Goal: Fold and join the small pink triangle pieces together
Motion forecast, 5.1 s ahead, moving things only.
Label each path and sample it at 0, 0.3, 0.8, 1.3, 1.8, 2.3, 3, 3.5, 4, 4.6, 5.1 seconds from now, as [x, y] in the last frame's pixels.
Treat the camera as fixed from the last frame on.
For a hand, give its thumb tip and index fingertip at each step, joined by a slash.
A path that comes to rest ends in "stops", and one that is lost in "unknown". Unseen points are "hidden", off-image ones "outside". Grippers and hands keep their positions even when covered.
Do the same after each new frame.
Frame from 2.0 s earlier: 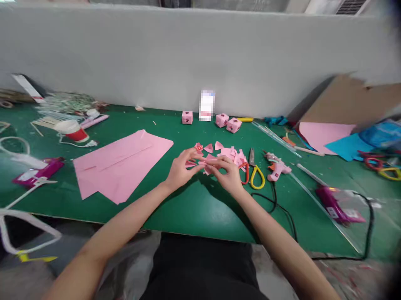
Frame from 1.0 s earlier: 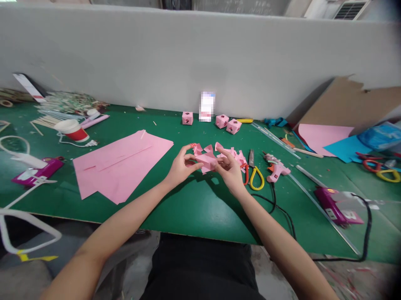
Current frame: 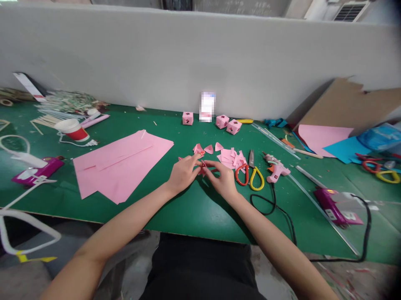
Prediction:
left hand: [200, 168]/[203, 156] [202, 168]/[204, 155] [203, 167]/[200, 153] [205, 167]/[201, 152] [203, 166]/[198, 147] [204, 166]/[198, 149] [203, 163]/[197, 151] [202, 164]/[197, 153] [203, 168]/[202, 156] stops
right hand: [206, 168]/[203, 163] [208, 168]/[204, 165] [207, 167]/[205, 165] [209, 166]/[206, 165] [209, 167]/[205, 166] [211, 168]/[205, 165] [209, 168]/[204, 165] [207, 167]/[206, 164] [211, 169]/[205, 166] [207, 168]/[206, 168] [205, 172]/[206, 172]

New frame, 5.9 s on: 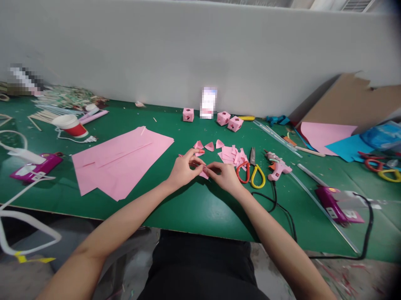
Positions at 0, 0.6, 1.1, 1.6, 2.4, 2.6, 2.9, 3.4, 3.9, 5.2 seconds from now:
right hand: [206, 169]/[204, 172] [207, 172]/[206, 176] [211, 164]/[206, 168] [207, 171]/[206, 174] [205, 171]/[207, 174] [205, 171]/[206, 175] [205, 169]/[204, 170] [210, 167]/[210, 172] [211, 164]/[209, 166] [209, 165]/[207, 163]

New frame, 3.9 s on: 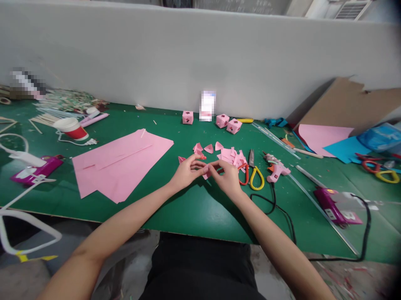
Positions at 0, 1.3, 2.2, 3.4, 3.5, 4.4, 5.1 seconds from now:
left hand: [209, 168]/[206, 160] [202, 168]/[203, 158] [201, 160]/[202, 155] [202, 165]/[199, 149] [203, 167]/[203, 153] stops

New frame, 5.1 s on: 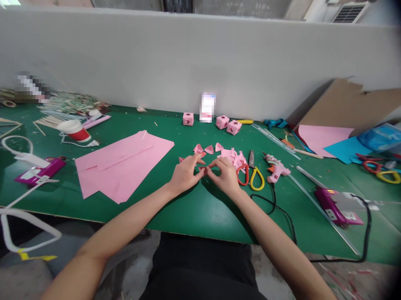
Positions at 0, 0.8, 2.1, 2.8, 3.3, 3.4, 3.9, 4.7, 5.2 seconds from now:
pink folded paper piece: [206, 171] [207, 167] [204, 170] [205, 168] [205, 170] [205, 171] [206, 171] [205, 169] [216, 164]
left hand: [203, 169]/[204, 156] [196, 163]/[198, 152] [205, 168]/[206, 158] [203, 164]/[201, 156] [202, 168]/[203, 156] [200, 167]/[200, 155] [205, 168]/[205, 157] [202, 166]/[202, 158] [191, 153]/[192, 149]
right hand: [208, 168]/[208, 169] [213, 165]/[214, 169] [208, 169]/[207, 170] [213, 165]/[212, 165] [208, 169]/[210, 173] [210, 168]/[212, 173] [209, 169]/[211, 173] [209, 167]/[207, 167] [222, 160]/[219, 161]

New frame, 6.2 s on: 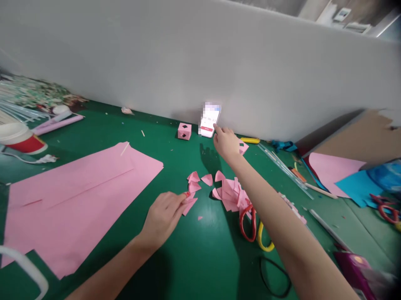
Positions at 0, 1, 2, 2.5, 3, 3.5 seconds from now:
left hand: [184, 203]/[187, 200] [186, 212]/[191, 209] [186, 213]/[191, 212] [188, 212]/[194, 210] [188, 213]/[193, 212] [188, 216]/[194, 214]
right hand: [217, 135]/[214, 125] [220, 120]/[219, 103] [218, 107]/[221, 108] [220, 104]/[221, 110] [216, 113]/[218, 115] [220, 115]/[221, 119]

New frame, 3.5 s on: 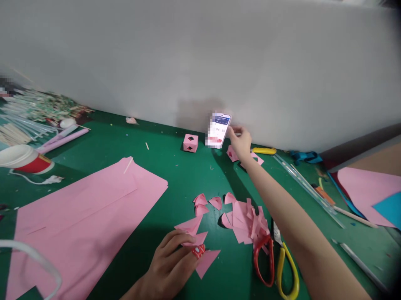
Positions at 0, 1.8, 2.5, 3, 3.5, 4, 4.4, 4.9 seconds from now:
pink paper triangle: [197, 240] [209, 275] [208, 282] [215, 273] [220, 266] [228, 267] [227, 269] [224, 270]
left hand: [194, 253]/[200, 255] [207, 260]/[205, 237] [212, 262]/[206, 234] [208, 261]/[209, 241] [217, 261]/[207, 237] [211, 258]/[203, 235] [213, 265]/[206, 240] [212, 263]/[207, 242]

